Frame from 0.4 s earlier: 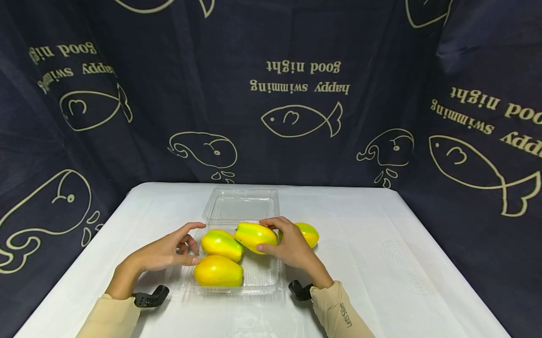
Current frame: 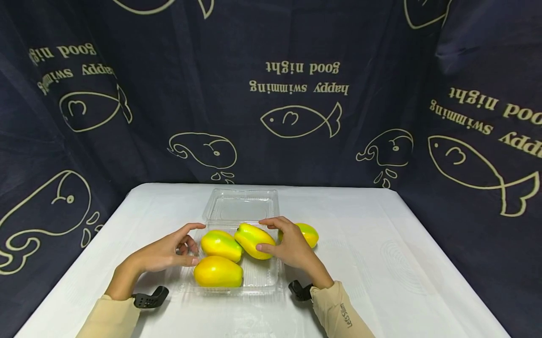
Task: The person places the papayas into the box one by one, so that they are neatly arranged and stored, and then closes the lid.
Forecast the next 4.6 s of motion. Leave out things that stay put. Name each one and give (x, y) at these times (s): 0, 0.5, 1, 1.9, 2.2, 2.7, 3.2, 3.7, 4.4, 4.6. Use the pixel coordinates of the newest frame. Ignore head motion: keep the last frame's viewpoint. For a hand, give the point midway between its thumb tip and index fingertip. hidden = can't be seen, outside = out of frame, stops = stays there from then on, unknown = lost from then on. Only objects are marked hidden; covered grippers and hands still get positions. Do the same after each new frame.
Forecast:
right hand: (259, 236) (263, 230) (271, 225) (288, 218) (297, 217) (302, 223) (299, 226) (298, 229) (298, 232) (297, 234)

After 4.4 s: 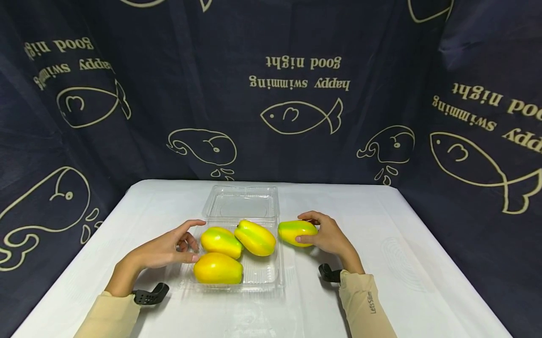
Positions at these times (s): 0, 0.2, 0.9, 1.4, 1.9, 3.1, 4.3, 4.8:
yellow-green papaya: (298, 233) (298, 233) (301, 231) (300, 231) (300, 229) (292, 223) (270, 227) (263, 231)
right hand: (298, 230) (297, 231) (300, 233) (300, 232) (302, 228) (297, 221) (279, 227) (272, 230)

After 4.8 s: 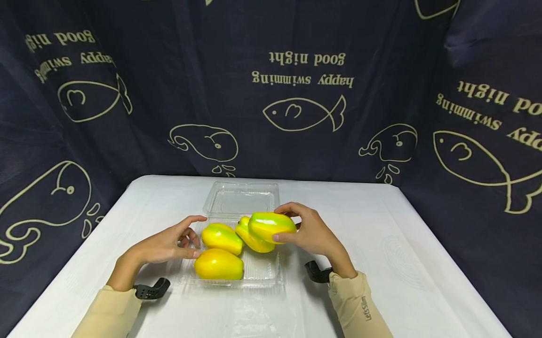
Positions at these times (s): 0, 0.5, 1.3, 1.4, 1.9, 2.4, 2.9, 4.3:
yellow-green papaya: (272, 227) (266, 231) (257, 249) (257, 251) (256, 258) stops
right hand: (274, 227) (268, 232) (259, 250) (258, 252) (257, 260) (256, 260) (256, 260) (277, 216)

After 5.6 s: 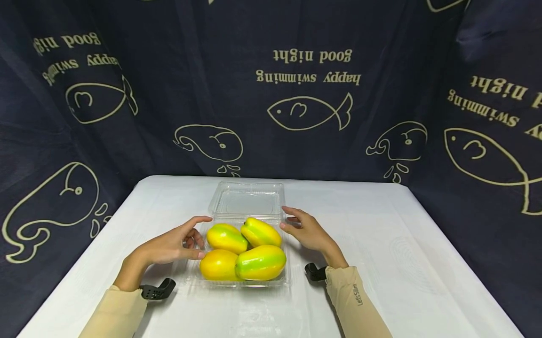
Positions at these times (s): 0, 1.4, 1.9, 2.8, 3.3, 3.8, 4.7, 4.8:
clear plastic box's hinged lid: (248, 199) (247, 198) (246, 195) (247, 188) stops
right hand: (281, 217) (281, 216) (280, 215) (279, 213) (279, 210) (280, 207) (286, 197) (286, 197)

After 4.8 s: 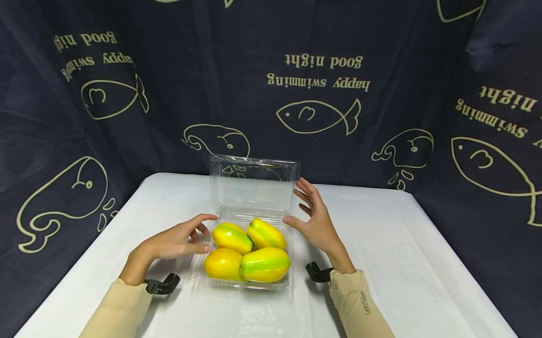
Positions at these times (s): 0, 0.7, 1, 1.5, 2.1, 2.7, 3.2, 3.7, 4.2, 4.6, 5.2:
clear plastic box's hinged lid: (254, 186) (252, 188) (251, 190) (249, 192) (248, 194) (247, 194) (248, 197) (249, 200) (248, 206) (247, 214) (244, 225)
left hand: (213, 235) (208, 225) (205, 219) (199, 211) (198, 207) (198, 204) (203, 208) (203, 212) (199, 220) (199, 229) (194, 242)
right hand: (293, 198) (297, 195) (297, 196) (294, 199) (294, 203) (294, 209) (296, 215) (298, 221) (297, 232) (297, 242) (295, 252)

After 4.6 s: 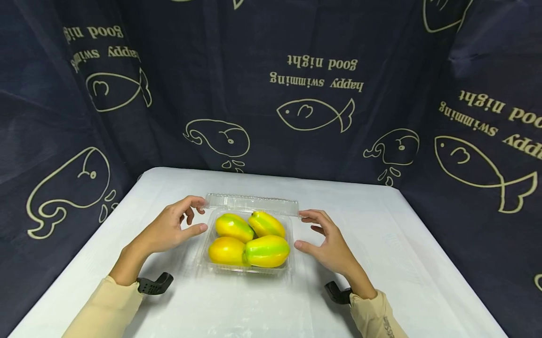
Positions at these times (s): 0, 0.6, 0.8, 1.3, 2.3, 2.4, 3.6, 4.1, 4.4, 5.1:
clear plastic box's hinged lid: (252, 204) (248, 213) (249, 215) (248, 222) (249, 229) (249, 230) (248, 233) stops
left hand: (206, 217) (201, 230) (200, 232) (199, 235) (200, 242) (200, 243) (201, 251) stops
right hand: (298, 229) (297, 238) (297, 239) (296, 245) (291, 253) (291, 254) (290, 260) stops

